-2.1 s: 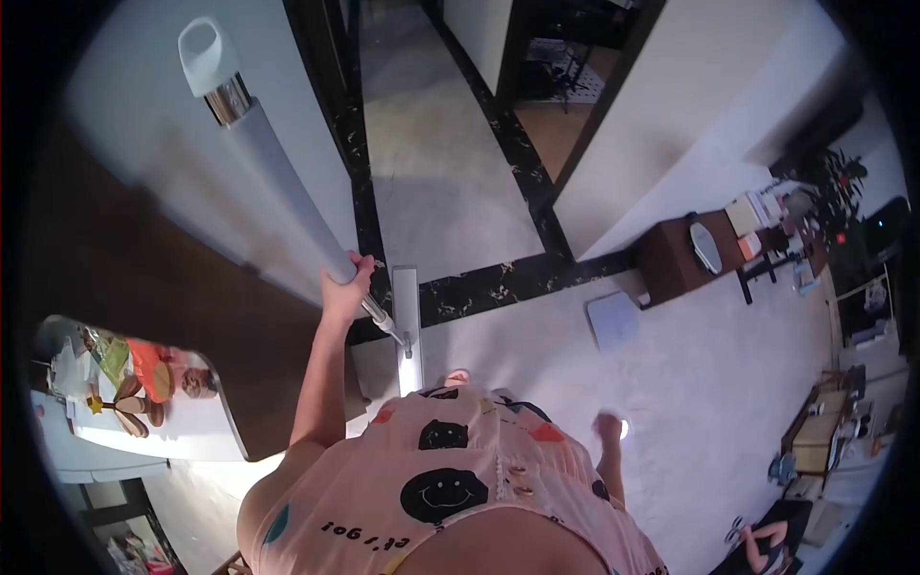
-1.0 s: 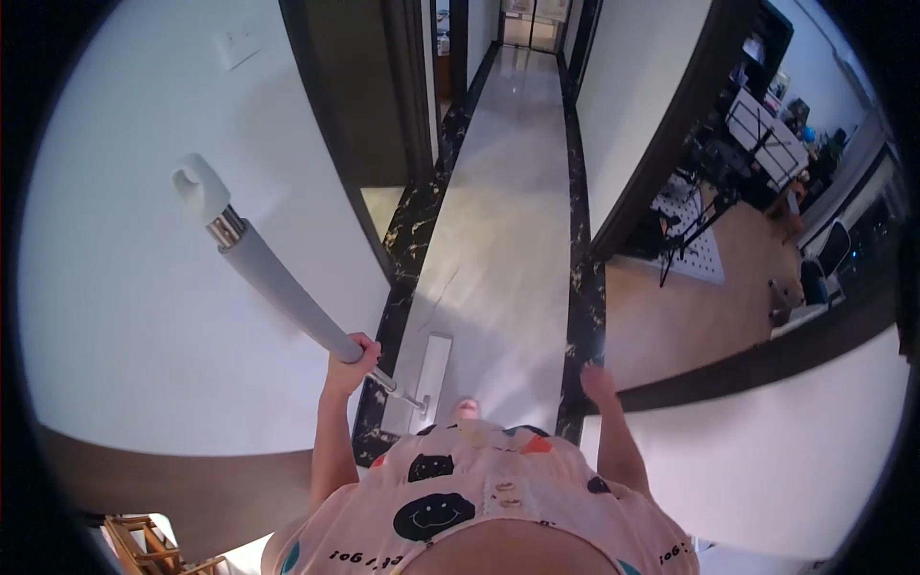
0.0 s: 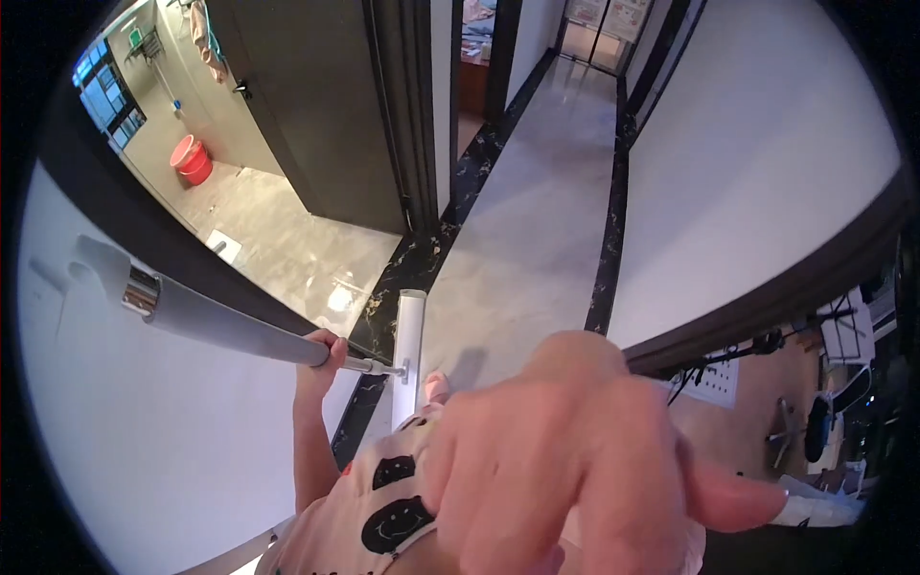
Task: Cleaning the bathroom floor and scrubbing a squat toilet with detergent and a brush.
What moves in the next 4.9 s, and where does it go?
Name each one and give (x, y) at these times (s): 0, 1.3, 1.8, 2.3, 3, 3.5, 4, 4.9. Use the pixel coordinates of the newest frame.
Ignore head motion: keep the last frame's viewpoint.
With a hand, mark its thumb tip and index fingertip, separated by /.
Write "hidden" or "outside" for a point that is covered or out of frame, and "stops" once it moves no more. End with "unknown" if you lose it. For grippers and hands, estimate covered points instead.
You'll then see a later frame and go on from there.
flat mop with gray handle: (325, 356) (375, 176) (364, 207) (364, 219) (273, 207) (336, 229) (366, 209) (326, 222)
cream and orange plastic basin: hidden (279, 348) (279, 348) (279, 348) (279, 348) (279, 348) (287, 380) (301, 281)
left hand: (344, 337)/(341, 351) (387, 171)/(386, 166) (395, 220)/(396, 216) (387, 229)/(389, 226) (306, 248)/(298, 258) (314, 351)/(318, 366) (311, 383)/(325, 389) (332, 307)/(335, 313)
right hand: (775, 484)/outside (387, 53)/(384, 41) (417, 124)/(415, 114) (418, 155)/(416, 151) (320, 174)/(321, 175) (366, 176)/(369, 182) (370, 183)/(384, 191) (362, 172)/(366, 176)

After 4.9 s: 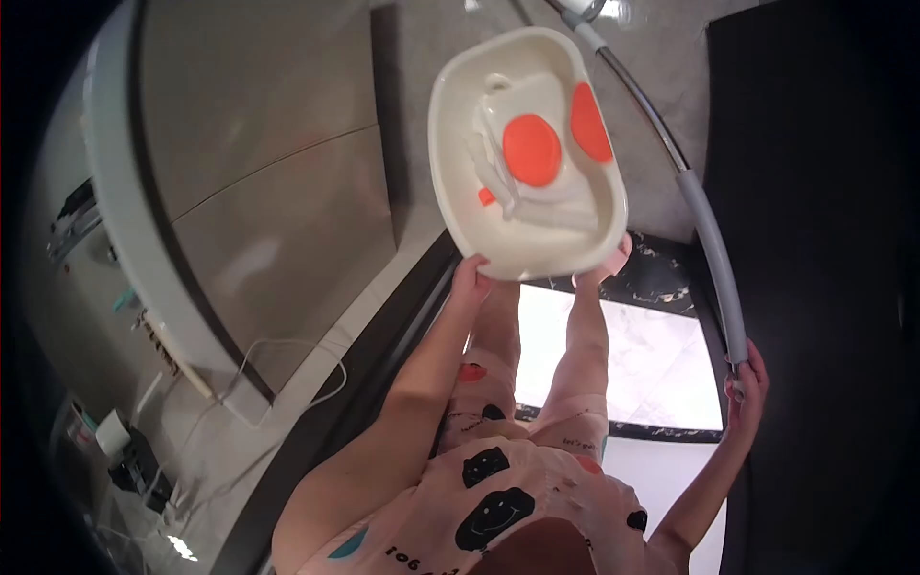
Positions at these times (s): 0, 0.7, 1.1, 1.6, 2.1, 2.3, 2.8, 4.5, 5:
flat mop with gray handle: (687, 177) (687, 166) (687, 163) (674, 166) (617, 180) (601, 205) (631, 404) (565, 354) (597, 321)
cream and orange plastic basin: (528, 155) hidden hidden (52, 214) (66, 219) stops
left hand: (485, 262)/(489, 248) (152, 350)/(150, 303) (81, 289)/(83, 278) (61, 240)/(77, 212) (123, 176)/(164, 143) (577, 259)/(572, 192) (627, 425)/(630, 420) (580, 359)/(574, 359) (610, 335)/(607, 330)
right hand: (741, 365)/(743, 344) (757, 335)/(745, 330) (759, 333)/(746, 331) (759, 358)/(749, 349) (670, 410)/(680, 393) (648, 450)/(664, 425) (669, 549)/(683, 532) (642, 509)/(655, 489) (619, 473)/(642, 459)

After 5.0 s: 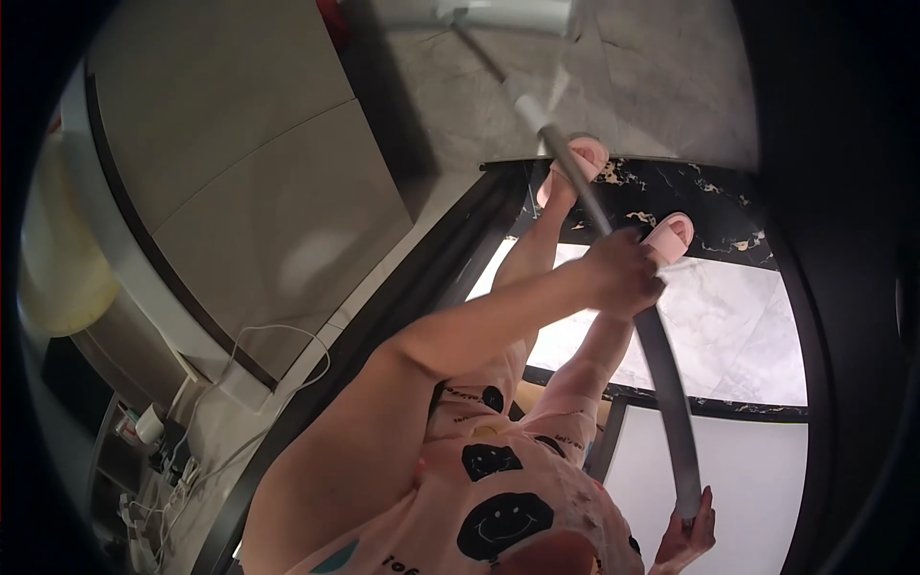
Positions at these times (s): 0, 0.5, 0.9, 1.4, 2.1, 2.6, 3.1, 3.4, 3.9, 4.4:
flat mop with gray handle: (628, 273) (666, 370) (668, 419) (642, 356) (669, 457) (677, 364) (657, 455) (776, 258) (779, 242) (705, 298)
left hand: (645, 290)/(639, 283) (670, 396)/(667, 387) (670, 432)/(670, 426) (647, 376)/(646, 374) (668, 472)/(667, 465) (680, 377)/(682, 372) (658, 474)/(657, 469) (778, 256)/(784, 249) (729, 198)/(762, 130) (717, 299)/(725, 283)
right hand: (669, 479)/(700, 460) (662, 545)/(683, 538) (674, 568)/(696, 558) (630, 541)/(651, 534) outside (633, 534)/(657, 530) (652, 530)/(682, 522) (721, 497)/(756, 488) (730, 504)/(773, 481) (706, 548)/(738, 533)

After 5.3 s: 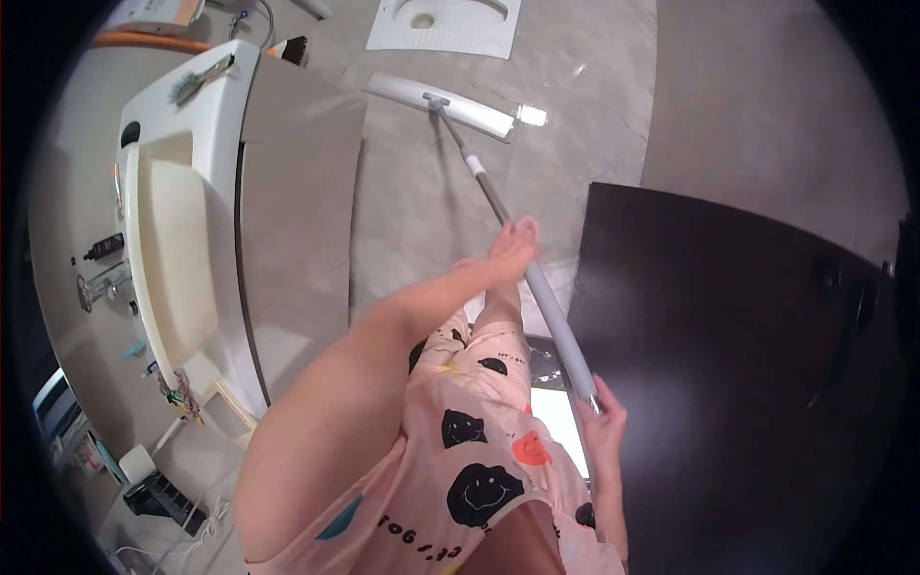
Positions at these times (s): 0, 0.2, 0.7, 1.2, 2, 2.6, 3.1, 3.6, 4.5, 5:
flat mop with gray handle: (520, 250) (512, 161) outside outside outside outside outside outside outside outside
red long-handled dustpan: hidden hidden (277, 90) (277, 90) (298, 76) (465, 164) (548, 231) (535, 233) stops
left hand: (524, 266)/(532, 262) (518, 175)/(523, 168) (552, 37)/(551, 20) (219, 68)/(202, 98) (275, 30)/(267, 34) (453, 142)/(447, 147) (587, 270)/(582, 282) (517, 41)/(494, 60) outside outside
right hand: (582, 401)/(597, 377) (604, 295)/(616, 268) outside outside unknown

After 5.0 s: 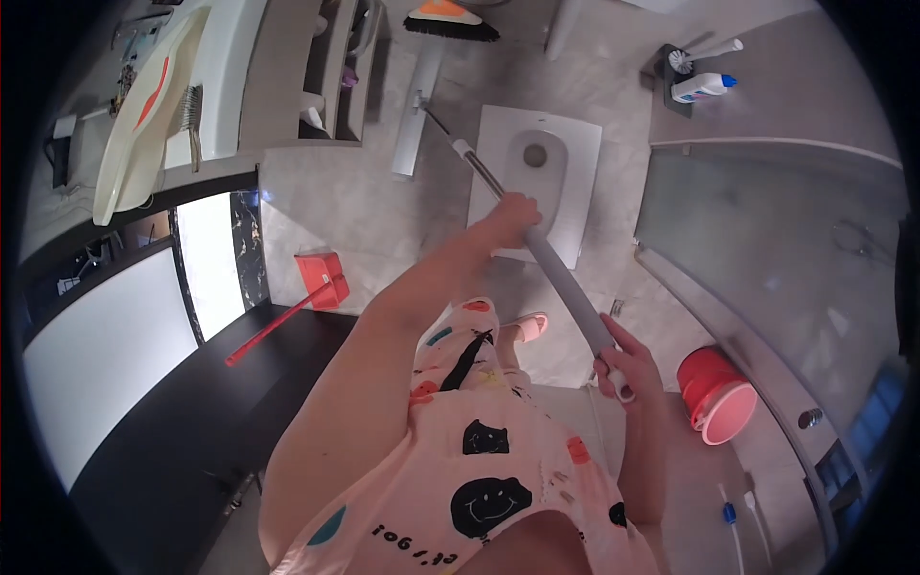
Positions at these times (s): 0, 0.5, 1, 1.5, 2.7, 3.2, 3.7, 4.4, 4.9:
flat mop with gray handle: (520, 220) (611, 342) (619, 242) (585, 392) (532, 408) (605, 475) (632, 477) (566, 478) (706, 436)
left hand: (526, 233)/(531, 225) (598, 348)/(603, 349) (594, 244)/(604, 243) (568, 398)/(571, 396) (532, 411)/(538, 408) (597, 473)/(600, 473) (616, 473)/(626, 471) (545, 463)/(547, 467) (690, 418)/(695, 421)
right hand: (606, 356)/(603, 323) (618, 489)/(621, 458) (611, 388)/(606, 359) (579, 515)/(574, 507) (582, 517)/(584, 493) outside/(621, 557) (579, 564)/(592, 548) (512, 547)/(529, 543) (671, 498)/(685, 491)

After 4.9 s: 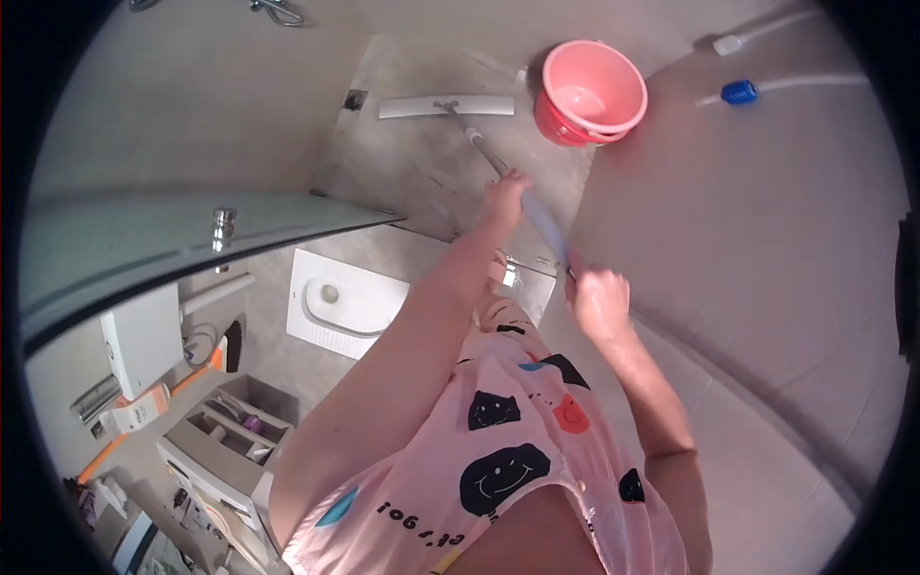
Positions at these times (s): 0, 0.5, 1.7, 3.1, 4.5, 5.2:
flat mop with gray handle: (517, 193) (483, 84) (285, 87) (178, 64) (172, 207) (226, 156)
left hand: (521, 199)/(528, 189) (496, 105)/(499, 93) (295, 71)/(291, 76) (135, 92)/(158, 77) (109, 128)/(132, 112) (177, 112)/(196, 85)
right hand: (577, 280)/(576, 251) (578, 118)/(563, 97) outside outside/(347, 3) (317, 38)/(319, 44) (325, 54)/(326, 52)

